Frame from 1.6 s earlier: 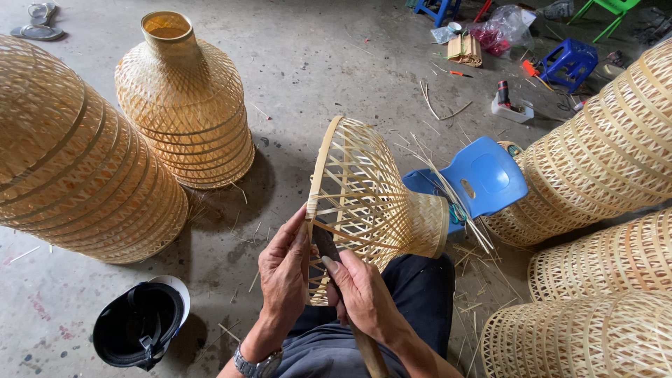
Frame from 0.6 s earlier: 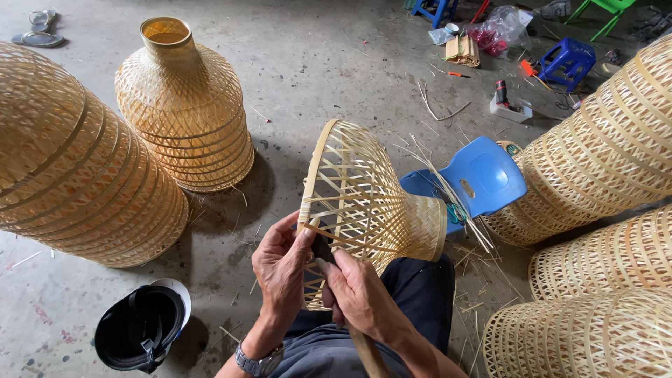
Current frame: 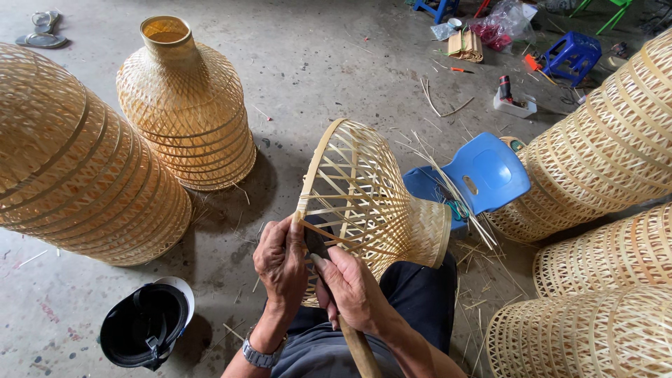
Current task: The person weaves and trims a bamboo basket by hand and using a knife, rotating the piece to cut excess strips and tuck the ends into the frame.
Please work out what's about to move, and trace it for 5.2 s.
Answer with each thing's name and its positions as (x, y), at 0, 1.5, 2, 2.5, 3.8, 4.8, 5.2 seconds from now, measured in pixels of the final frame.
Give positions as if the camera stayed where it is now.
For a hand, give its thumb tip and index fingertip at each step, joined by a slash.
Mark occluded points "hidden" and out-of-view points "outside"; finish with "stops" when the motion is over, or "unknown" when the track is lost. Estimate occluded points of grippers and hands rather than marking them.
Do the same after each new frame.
knife with wooden handle: (342, 311) (362, 264) (360, 267) (359, 266) (356, 245) stops
right hand: (319, 258)/(318, 279) (338, 253)/(328, 229) (345, 257)/(332, 230) (342, 255)/(332, 231) (331, 240)/(337, 237) stops

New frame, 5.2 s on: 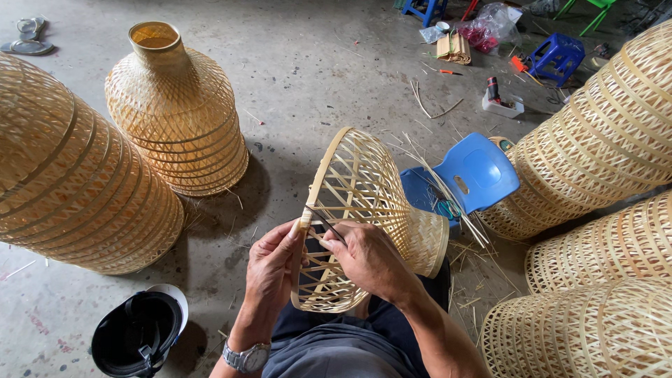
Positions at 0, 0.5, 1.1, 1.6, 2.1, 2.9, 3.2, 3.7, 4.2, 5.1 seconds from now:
woven bamboo basket with narrow neck: (366, 217) (366, 217) (369, 220) (369, 219) (343, 215) stops
knife with wooden handle: (352, 247) (352, 246) (348, 252) (341, 255) (446, 279) (427, 279) (427, 280) (427, 284) stops
left hand: (294, 232)/(303, 221) (293, 233)/(303, 222) (297, 235)/(306, 223) (298, 232)/(306, 221) (281, 227)/(276, 212) (281, 228)/(268, 215) (280, 229)/(267, 217) (268, 227)/(265, 217) (279, 234)/(265, 219) (271, 241)/(270, 223)
right hand: (325, 239)/(333, 242) (325, 240)/(332, 245) (324, 239)/(329, 242) (318, 237)/(327, 237) (431, 243)/(440, 241) (406, 254)/(412, 271) (407, 256)/(413, 272) (407, 260)/(412, 275) (407, 261)/(411, 275) (409, 261)/(415, 280)

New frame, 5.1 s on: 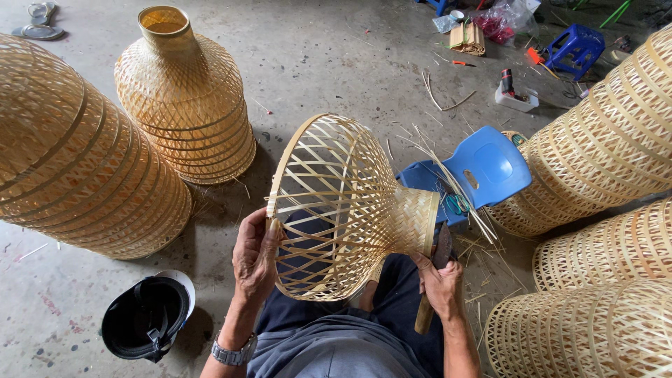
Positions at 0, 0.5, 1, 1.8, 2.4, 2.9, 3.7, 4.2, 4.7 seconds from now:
woven bamboo basket with narrow neck: (346, 209) (348, 208) (348, 208) (356, 209) (369, 203) (373, 210) (376, 209) (378, 210) (369, 215)
knife with wooden handle: (434, 278) (433, 278) (433, 278) (436, 285) (433, 267) (378, 246) (378, 257) (400, 261) (425, 234)
left hand: (276, 228)/(275, 211) (275, 224)/(273, 208) (276, 224)/(275, 209) (279, 204)/(292, 191) (312, 198)/(322, 182) (319, 211)/(330, 194) (322, 205)/(332, 192) (320, 200)/(329, 186) (327, 178)/(338, 174)
right hand: (414, 253)/(420, 272) (415, 253)/(419, 272) (414, 254)/(417, 269) (419, 261)/(417, 275) (404, 247)/(403, 240) (349, 228)/(353, 228) (356, 238)/(354, 232) (365, 244)/(368, 237) (396, 217)/(390, 211)

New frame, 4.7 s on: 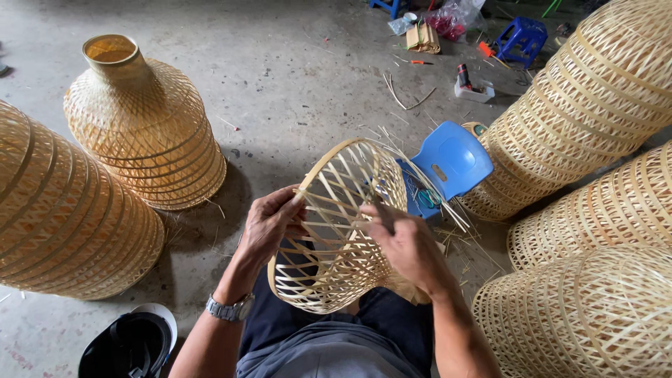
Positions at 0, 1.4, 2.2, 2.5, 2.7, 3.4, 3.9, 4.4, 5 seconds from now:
woven bamboo basket with narrow neck: (344, 227) (362, 248) (383, 254) (390, 257) (392, 243) (380, 253) (385, 263) stops
knife with wooden handle: (399, 239) (484, 298) (513, 312) (515, 317) (514, 306) (495, 316) (437, 364) (428, 354) (436, 371)
left hand: (298, 196)/(309, 191) (291, 269)/(287, 237) (319, 296)/(313, 269) (332, 287)/(332, 263) (342, 280)/(341, 260) (339, 284)/(336, 269) (351, 285)/(345, 274) stops
right hand: (369, 226)/(364, 221) (454, 269)/(461, 263) (491, 281)/(500, 277) (495, 282)/(501, 279) (494, 275)/(497, 272) (474, 286)/(481, 284) (424, 318)/(411, 302) (404, 305)/(401, 317) (416, 317)/(402, 301)

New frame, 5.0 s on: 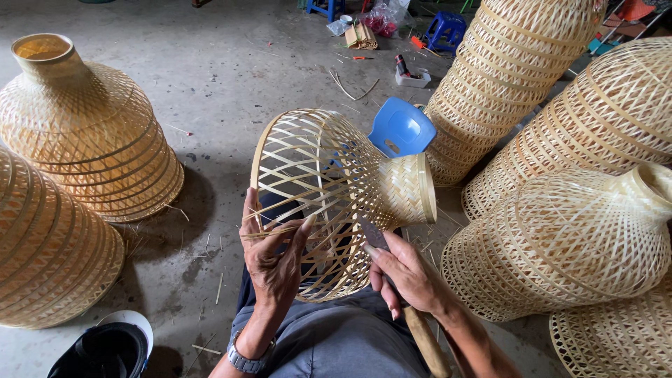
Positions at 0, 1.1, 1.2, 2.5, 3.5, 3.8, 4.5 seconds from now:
woven bamboo basket with narrow neck: (336, 202) (351, 195) (350, 194) (315, 189) (321, 195) (325, 195) (347, 182)
knife with wooden handle: (400, 294) (408, 309) (407, 305) (370, 290) (412, 232) (425, 218) (418, 189)
left hand: (310, 228)/(304, 219) (339, 250)/(337, 243) (341, 252)/(338, 245) (317, 245)/(314, 238) (301, 240)/(297, 240) (210, 220)/(217, 215) (330, 225)/(327, 208)
right hand: (376, 250)/(362, 243) (375, 260)/(364, 258) (371, 253)/(366, 258) (338, 240)/(335, 246) (391, 203)/(391, 210) (399, 187)/(402, 196) (387, 175)/(403, 178)

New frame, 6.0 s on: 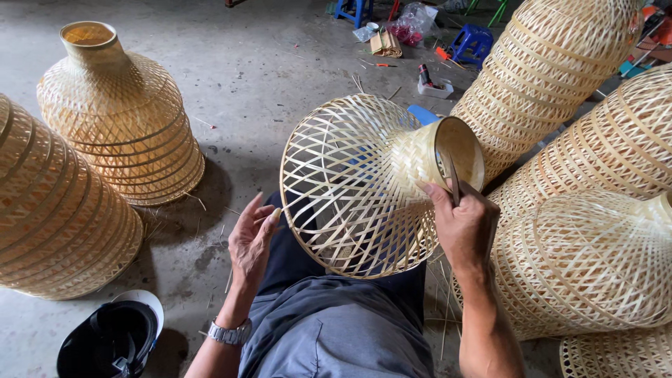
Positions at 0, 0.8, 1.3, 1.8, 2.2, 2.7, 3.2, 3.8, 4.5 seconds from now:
woven bamboo basket with narrow neck: (375, 184) (370, 173) (361, 183) (352, 199) (348, 199) (339, 196) (346, 197) (353, 198) (354, 199)
knife with wooden handle: (460, 205) (457, 235) (438, 254) (425, 276) (426, 281) (450, 298) (426, 291) (427, 301) (423, 286)
left hand: (272, 219)/(259, 197) (256, 214)/(269, 190) (274, 204)/(271, 186) (289, 211)/(288, 199) (284, 208)/(283, 201) (276, 219)/(276, 216) (284, 220)/(285, 218) (295, 235)/(296, 232) (304, 247)/(301, 244)
right hand: (429, 184)/(434, 186) (439, 204)/(444, 219) (428, 221)/(428, 240) (414, 246)/(414, 266) (413, 254)/(414, 271) (462, 255)/(446, 247) (388, 243)/(388, 250) (370, 249)/(381, 259) (380, 243)/(387, 263)

